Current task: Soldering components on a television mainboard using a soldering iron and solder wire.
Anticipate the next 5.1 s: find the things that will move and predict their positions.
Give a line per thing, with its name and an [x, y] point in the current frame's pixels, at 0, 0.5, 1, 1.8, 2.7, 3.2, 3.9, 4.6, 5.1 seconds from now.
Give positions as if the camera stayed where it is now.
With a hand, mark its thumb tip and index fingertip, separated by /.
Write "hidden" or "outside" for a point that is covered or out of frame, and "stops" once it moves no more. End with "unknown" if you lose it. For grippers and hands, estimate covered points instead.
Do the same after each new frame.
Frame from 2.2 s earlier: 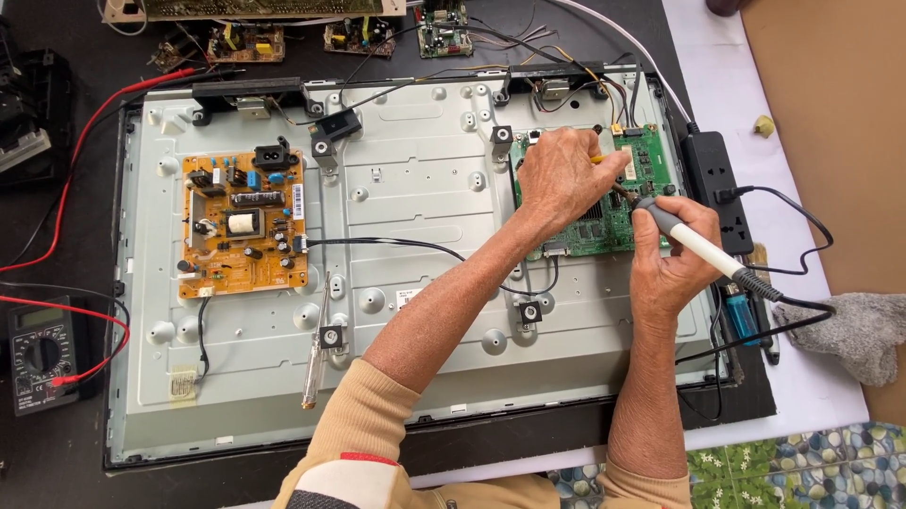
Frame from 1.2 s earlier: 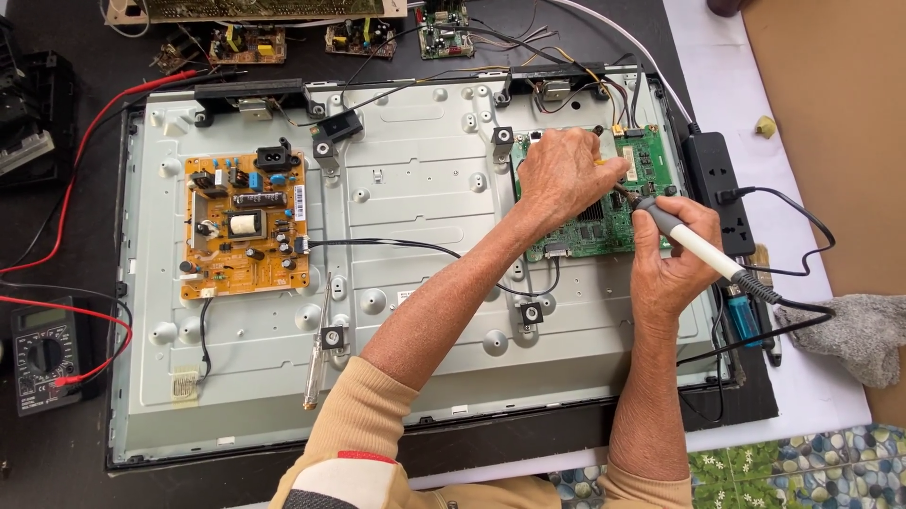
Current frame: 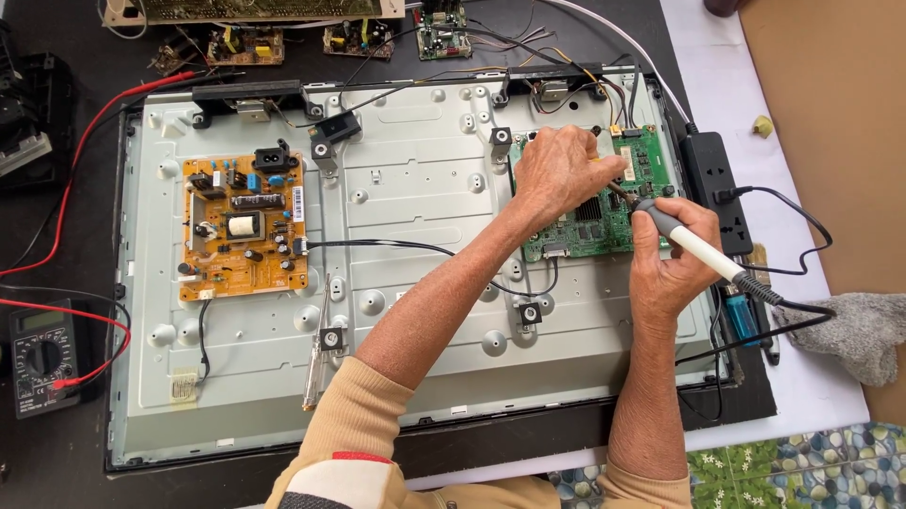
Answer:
white and grey soldering iron: [687, 238] [688, 239] [691, 243] [690, 243] [695, 244] [708, 253] [718, 274] [684, 282] [679, 286]
yellow solder wire spool: hidden [595, 162] hidden hidden hidden [604, 168] [592, 243] [567, 263] [559, 267]
left hand: [616, 167]/[584, 181] [615, 166]/[584, 180] [614, 169]/[584, 181] [613, 168]/[587, 181] [611, 169]/[586, 180] [611, 151]/[573, 167] [624, 257]/[597, 271] [584, 271]/[575, 282] [578, 280]/[564, 286]
right hand: [643, 204]/[663, 201] [643, 204]/[666, 202] [647, 205]/[667, 205] [647, 206]/[664, 205] [650, 209]/[670, 208] [668, 224]/[682, 221] [673, 269]/[676, 230] [640, 255]/[646, 259] [631, 264]/[630, 269]

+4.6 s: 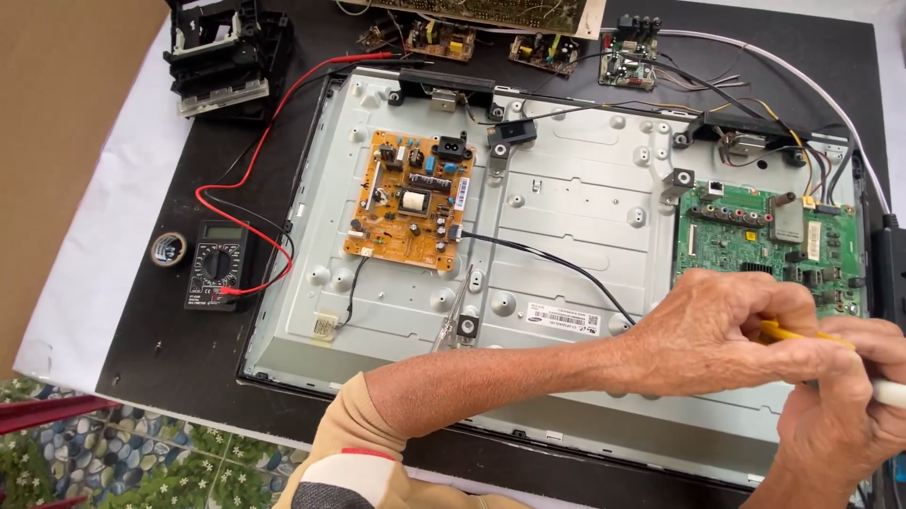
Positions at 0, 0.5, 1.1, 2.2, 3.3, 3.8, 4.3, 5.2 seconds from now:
white and grey soldering iron: [888, 393] [882, 395] [860, 370] outside outside outside outside outside
yellow solder wire spool: [796, 336] [777, 337] [746, 328] [818, 274] [722, 229] [710, 232] [731, 208] [716, 213]
left hand: [833, 353]/[789, 358] [810, 359]/[770, 356] [776, 354]/[740, 352] [803, 291]/[810, 270] [705, 250]/[714, 237] [704, 245]/[704, 238] [726, 227]/[723, 216] [715, 225]/[713, 216]
right hand: [834, 347]/[838, 352] [819, 353]/[813, 357] [792, 348]/[784, 346] [864, 301]/[849, 305] outside outside [886, 281]/[901, 278] outside

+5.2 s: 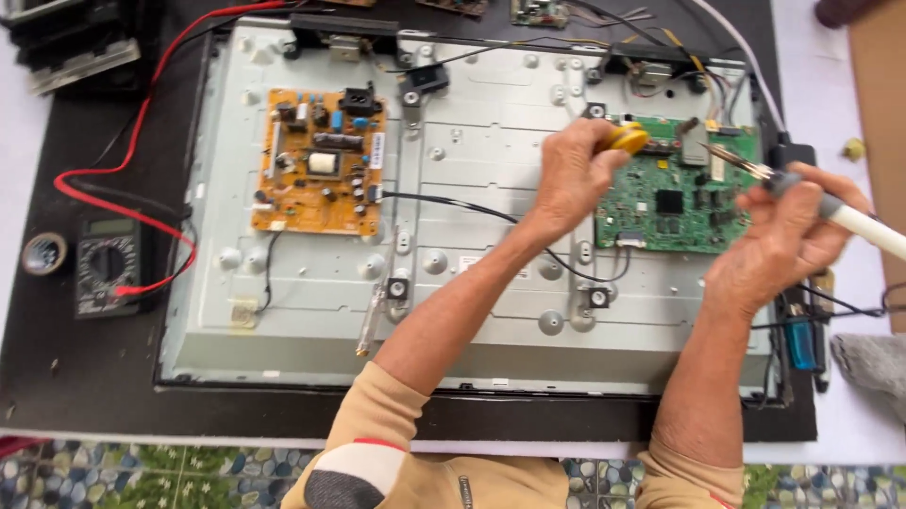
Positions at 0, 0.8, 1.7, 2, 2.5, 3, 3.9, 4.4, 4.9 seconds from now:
white and grey soldering iron: [845, 216] [751, 208] [743, 222] [748, 224] [741, 220] [737, 221] [716, 231] [704, 247] [697, 246]
left hand: [626, 151]/[624, 142] [610, 145]/[613, 124] [614, 141]/[619, 118] [619, 152]/[626, 128] stops
right hand: [804, 178]/[806, 178] [700, 177]/[719, 169] [688, 187]/[709, 180] [696, 188]/[714, 186] [690, 185]/[706, 181] [685, 187]/[703, 182] [674, 191]/[686, 191] [680, 196]/[684, 205] [670, 195]/[675, 206]

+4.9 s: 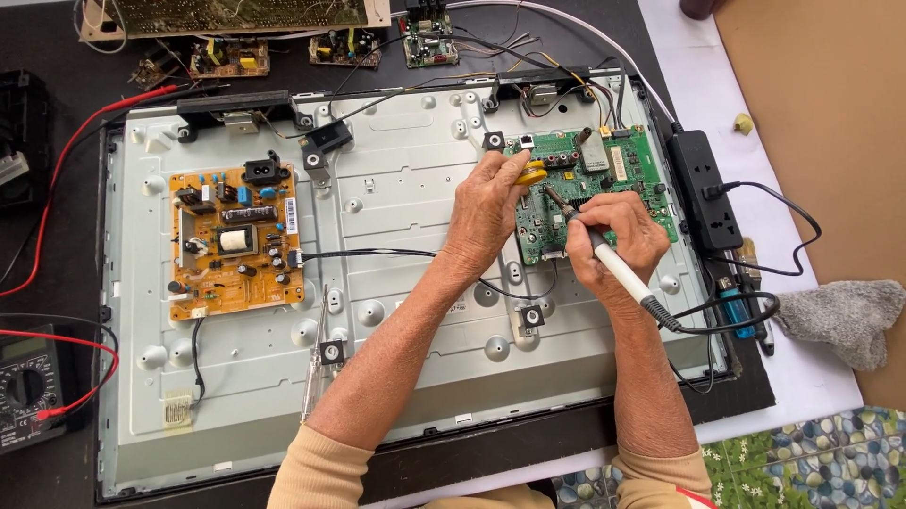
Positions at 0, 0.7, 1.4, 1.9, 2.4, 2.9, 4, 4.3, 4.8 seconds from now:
white and grey soldering iron: [607, 256] [602, 254] [595, 267] [608, 260] [607, 262] [601, 264] stops
right hand: [573, 213]/[580, 222] [568, 213]/[578, 221] [559, 231]/[570, 233] [574, 223]/[585, 226] [574, 222]/[584, 228] [570, 224]/[577, 230] stops

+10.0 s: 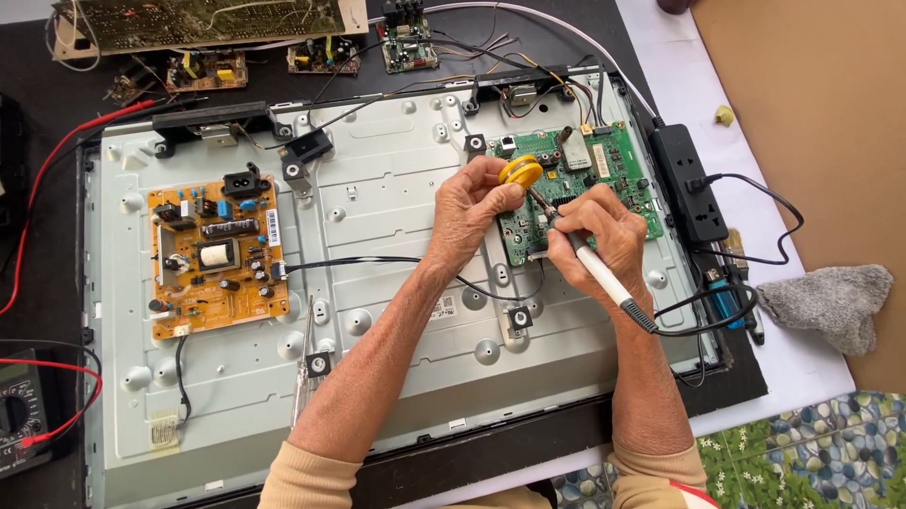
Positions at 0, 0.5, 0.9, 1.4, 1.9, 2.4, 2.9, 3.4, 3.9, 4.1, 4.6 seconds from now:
right hand: [552, 225]/[558, 229] [560, 217]/[564, 214] [560, 219]/[557, 216] [564, 214]/[562, 213] [569, 211]/[567, 213] [563, 212]/[559, 215] [558, 218]/[553, 219] [559, 218]/[553, 219] [553, 224]/[547, 225] [555, 222]/[550, 225] [566, 218]/[560, 221]

